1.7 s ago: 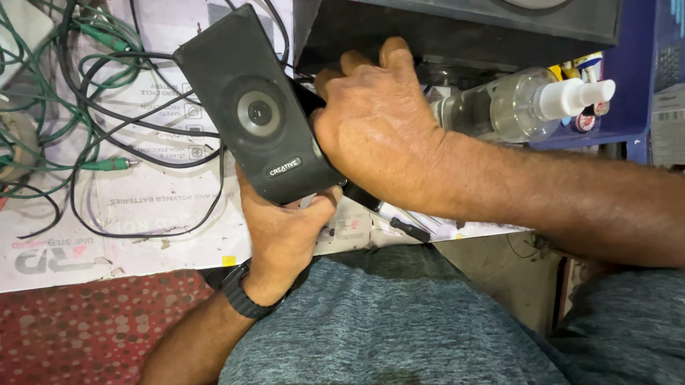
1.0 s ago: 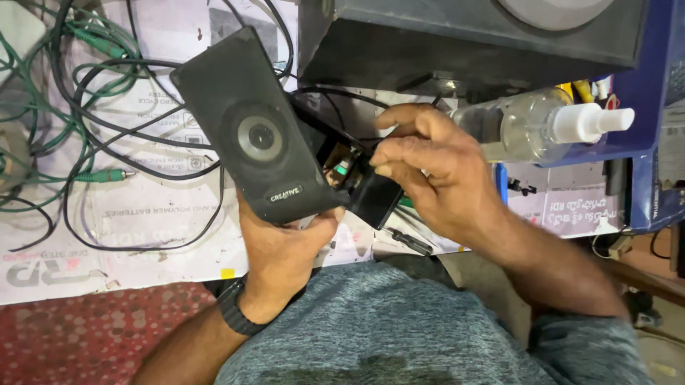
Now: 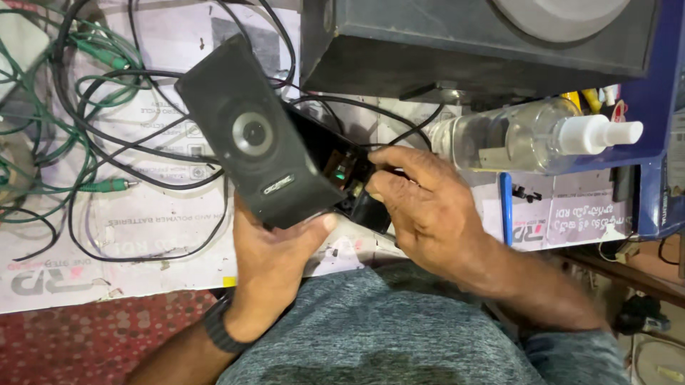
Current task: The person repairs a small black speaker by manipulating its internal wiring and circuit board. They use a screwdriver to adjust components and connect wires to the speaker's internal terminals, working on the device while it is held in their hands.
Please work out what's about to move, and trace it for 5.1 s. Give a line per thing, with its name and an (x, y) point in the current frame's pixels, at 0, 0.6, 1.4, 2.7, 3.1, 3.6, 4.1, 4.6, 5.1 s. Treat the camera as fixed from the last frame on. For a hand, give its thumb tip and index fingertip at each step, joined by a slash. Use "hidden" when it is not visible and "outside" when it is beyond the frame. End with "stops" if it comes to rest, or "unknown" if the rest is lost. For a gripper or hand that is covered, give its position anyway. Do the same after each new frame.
small black Creative speaker: (276, 148) (292, 160) (285, 202) (255, 188) (264, 188) (269, 191) (269, 191) (265, 197) (259, 196)
left hand: (333, 219)/(299, 176) (269, 184)/(267, 152) (283, 160)/(274, 148) (293, 169)/(295, 155) (294, 173)/(296, 156) (292, 171)/(295, 153) (292, 171)/(301, 152) (287, 179)/(295, 158) (285, 185)/(289, 167)
right hand: (381, 191)/(370, 178) (363, 202)/(353, 191) (394, 215)/(390, 205) (337, 182)/(303, 181) (327, 183)/(309, 170) (323, 184)/(310, 169) (321, 182)/(309, 167) (321, 194)/(306, 179) (340, 177)/(336, 157)

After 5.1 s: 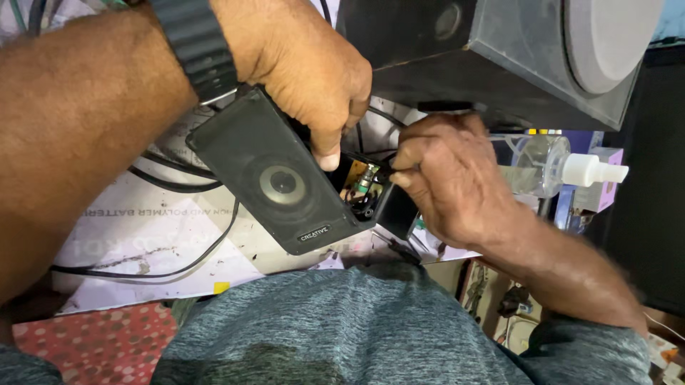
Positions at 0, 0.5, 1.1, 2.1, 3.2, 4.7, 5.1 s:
right hand: (388, 175)/(400, 156) (401, 174)/(402, 166) (383, 186)/(368, 168) (377, 179)/(358, 158) (376, 178)/(360, 163) (368, 182)/(368, 159) (364, 177)/(364, 158)

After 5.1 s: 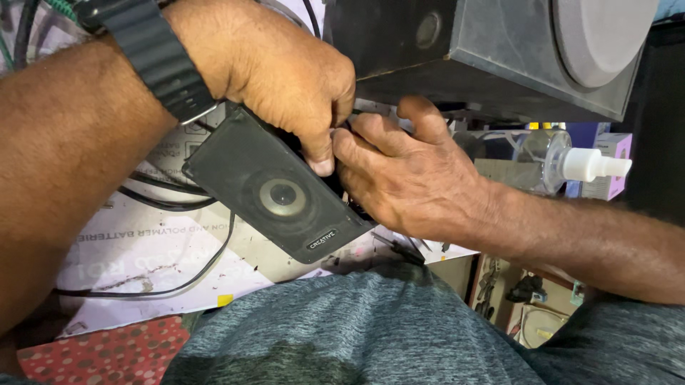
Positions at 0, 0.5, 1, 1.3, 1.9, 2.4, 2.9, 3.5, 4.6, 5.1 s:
small black Creative speaker: (292, 191) (292, 192) (295, 192) (300, 180) (307, 188) (293, 197) stops
left hand: (320, 175)/(310, 148) (322, 174)/(307, 151) (320, 174)/(312, 148) (330, 166)/(328, 145) (330, 165)/(333, 148) (323, 175)/(310, 155) (319, 171)/(310, 156) (320, 178)/(309, 157) (325, 178)/(298, 156) (325, 171)/(306, 157)
right hand: (349, 179)/(348, 160) (364, 183)/(356, 161) (364, 183)/(348, 168) (375, 187)/(374, 158) (371, 195)/(371, 168) (361, 199)/(351, 176) (359, 190)/(352, 180) (368, 192)/(350, 181) (374, 190)/(365, 191) (368, 194)/(347, 172)

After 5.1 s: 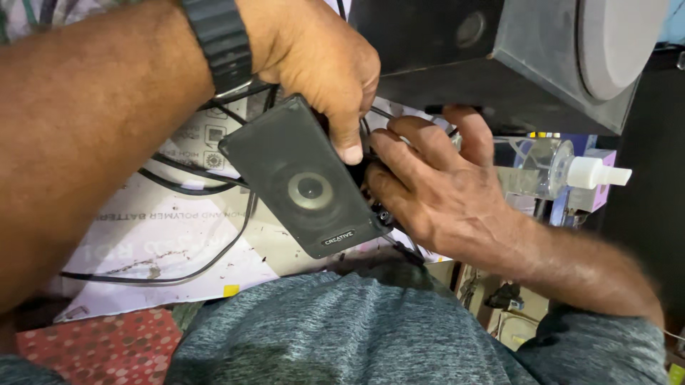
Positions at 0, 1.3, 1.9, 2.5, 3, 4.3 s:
small black Creative speaker: (317, 185) (318, 181) (321, 181) (325, 185) (395, 227) (423, 202)
left hand: (355, 164)/(334, 150) (355, 159)/(336, 144) (352, 160)/(328, 144) (357, 174)/(336, 151) (466, 184)/(477, 155) (442, 157)/(450, 151)
right hand: (392, 189)/(374, 167) (377, 182)/(367, 160) (385, 181)/(380, 174) (415, 184)/(405, 178) (484, 185)/(466, 186) (407, 241)/(415, 228)

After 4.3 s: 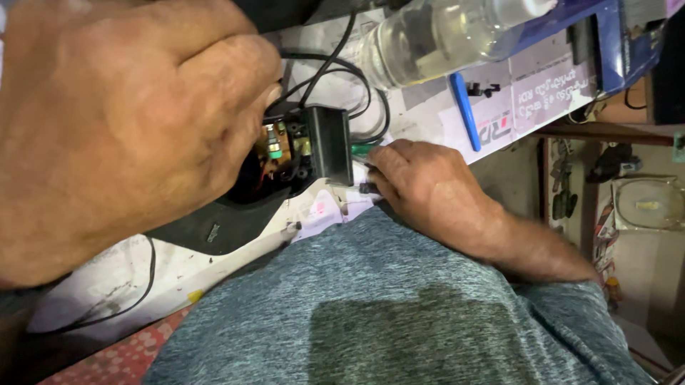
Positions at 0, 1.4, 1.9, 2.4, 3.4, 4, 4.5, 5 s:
black-handled screwdriver: (368, 188) (403, 113) (391, 105) (390, 111) (372, 245) (360, 238) (365, 231) (363, 230)
tiny black screw: hidden (277, 95) (275, 94) (276, 93) (313, 239) (301, 223) (304, 219) (306, 219)
left hand: (259, 92)/(252, 81) (264, 103)/(266, 99) (269, 104)/(270, 100) (262, 102)/(261, 93) (294, 251)/(292, 249) (298, 234)/(293, 225) (301, 227)/(298, 218) (295, 226)/(300, 220)
right hand: (375, 179)/(378, 161) (389, 123)/(436, 101) (377, 117)/(415, 89) (375, 119)/(414, 102) (368, 233)/(386, 224) (356, 218)/(373, 215) (356, 215)/(373, 210) (357, 211)/(370, 204)

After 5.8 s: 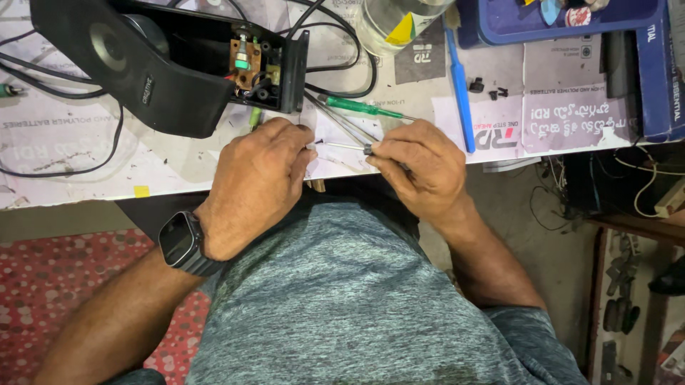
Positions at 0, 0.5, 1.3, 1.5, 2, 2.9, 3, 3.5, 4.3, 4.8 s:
small black Creative speaker: (173, 64) (173, 64) (173, 64) (173, 64) (173, 64) (248, 103) (255, 111) (251, 122) (249, 121) (245, 124)
black-handled screwdriver: (366, 150) (428, 122) (415, 118) (415, 118) (415, 118) hidden hidden hidden hidden hidden
left hand: (311, 154)/(308, 140) (307, 162)/(308, 151) (343, 172)/(351, 177) (342, 179)/(347, 175) outside/(424, 357) (235, 24)/(257, 33) (257, 36)/(267, 41) (266, 89)/(269, 80) (272, 107)/(281, 103) (273, 104)/(287, 102)
right hand: (367, 155)/(380, 146) (430, 128)/(437, 124) (343, 175)/(344, 164) (348, 178)/(354, 172) (382, 145)/(387, 135) (354, 111)/(350, 97) (349, 107)/(345, 92) (337, 101)/(329, 81) (365, 113)/(361, 101) (357, 112)/(356, 100)

